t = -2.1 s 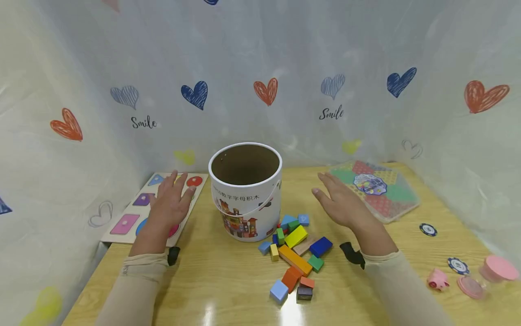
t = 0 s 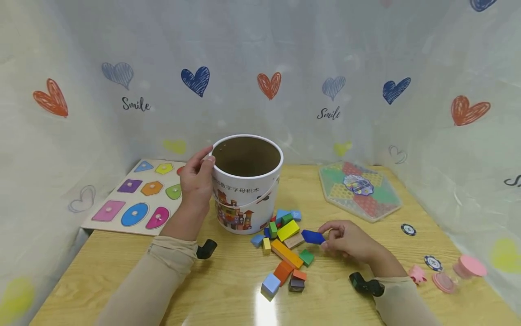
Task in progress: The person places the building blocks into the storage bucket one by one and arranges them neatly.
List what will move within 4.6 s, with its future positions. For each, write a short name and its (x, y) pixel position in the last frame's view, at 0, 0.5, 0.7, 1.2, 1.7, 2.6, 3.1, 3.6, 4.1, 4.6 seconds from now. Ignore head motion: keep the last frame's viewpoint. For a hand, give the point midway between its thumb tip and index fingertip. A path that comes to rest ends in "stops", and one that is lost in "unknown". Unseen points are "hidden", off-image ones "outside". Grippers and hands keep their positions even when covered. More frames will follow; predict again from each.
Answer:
dark blue rectangular block: (313, 237) (289, 162) (271, 160) hidden hidden hidden hidden hidden hidden hidden
small light blue cube: (296, 216) (296, 216) (296, 216) (296, 216) (296, 216) (296, 214) (297, 168) (265, 169) hidden hidden
right hand: (320, 238) (297, 172) (282, 164) (307, 204) (299, 214) (295, 214) (297, 171) (277, 157) (294, 199) (288, 210)

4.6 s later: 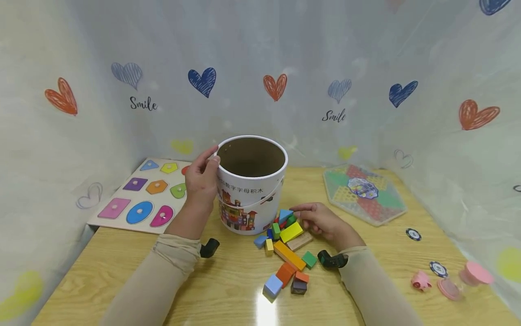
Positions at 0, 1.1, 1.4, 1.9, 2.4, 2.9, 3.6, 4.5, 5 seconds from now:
light blue triangular block: (285, 215) (281, 216) (283, 214) (303, 181) (285, 157) hidden hidden hidden hidden
long bright yellow block: (291, 232) (291, 232) (291, 232) (291, 232) (291, 232) (291, 232) (289, 232) (296, 223) (306, 177)
right hand: (291, 212) (286, 216) (289, 213) (309, 184) (293, 163) (292, 169) (295, 227) (299, 219) (311, 176)

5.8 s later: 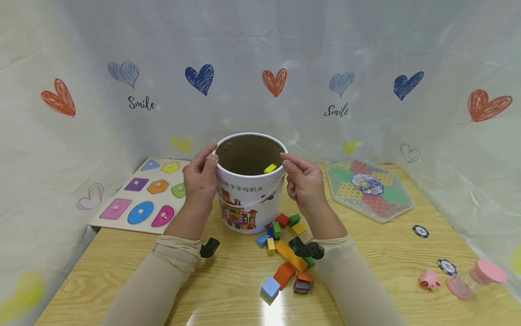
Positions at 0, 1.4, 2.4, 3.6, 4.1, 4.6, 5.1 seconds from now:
small dark green block: (294, 219) (292, 221) (297, 190) (270, 171) hidden hidden hidden
right hand: (282, 159) (286, 221) (297, 186) (275, 158) (291, 168) (294, 220) (300, 230)

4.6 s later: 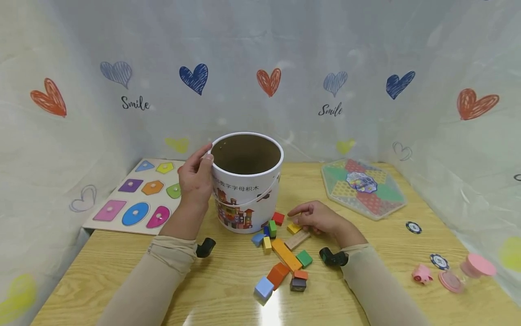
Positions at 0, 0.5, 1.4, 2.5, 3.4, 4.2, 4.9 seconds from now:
golden yellow square block: (294, 227) (298, 226) (297, 211) (292, 160) (280, 158) hidden hidden
right hand: (290, 219) (296, 229) (291, 213) (286, 159) (276, 157) (277, 159) (290, 212)

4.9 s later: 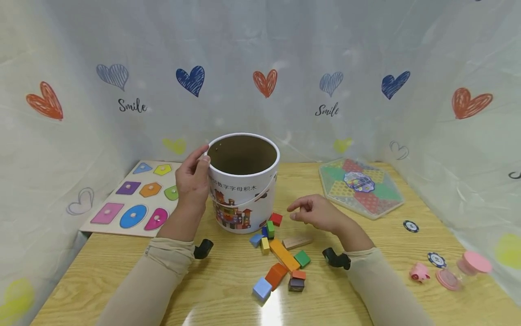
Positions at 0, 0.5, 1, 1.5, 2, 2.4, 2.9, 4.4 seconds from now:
long plain wooden block: (297, 241) (297, 240) (293, 234) (297, 195) (287, 145) (266, 155) hidden hidden
right hand: (287, 213) (303, 238) (302, 232) (306, 192) (298, 152) (278, 154) (279, 153) (275, 222)

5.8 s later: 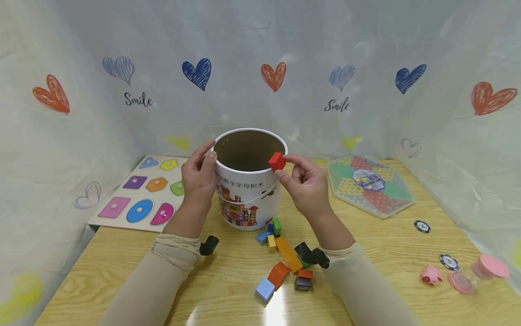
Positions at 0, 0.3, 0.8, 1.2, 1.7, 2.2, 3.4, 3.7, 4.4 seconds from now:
green square block: (305, 262) (305, 262) (305, 262) (305, 262) (305, 262) (305, 262) (305, 262) (306, 263) (300, 233)
right hand: (279, 166) (277, 166) (278, 164) (275, 165) (280, 167) (299, 196) (306, 252) (306, 259) (302, 231)

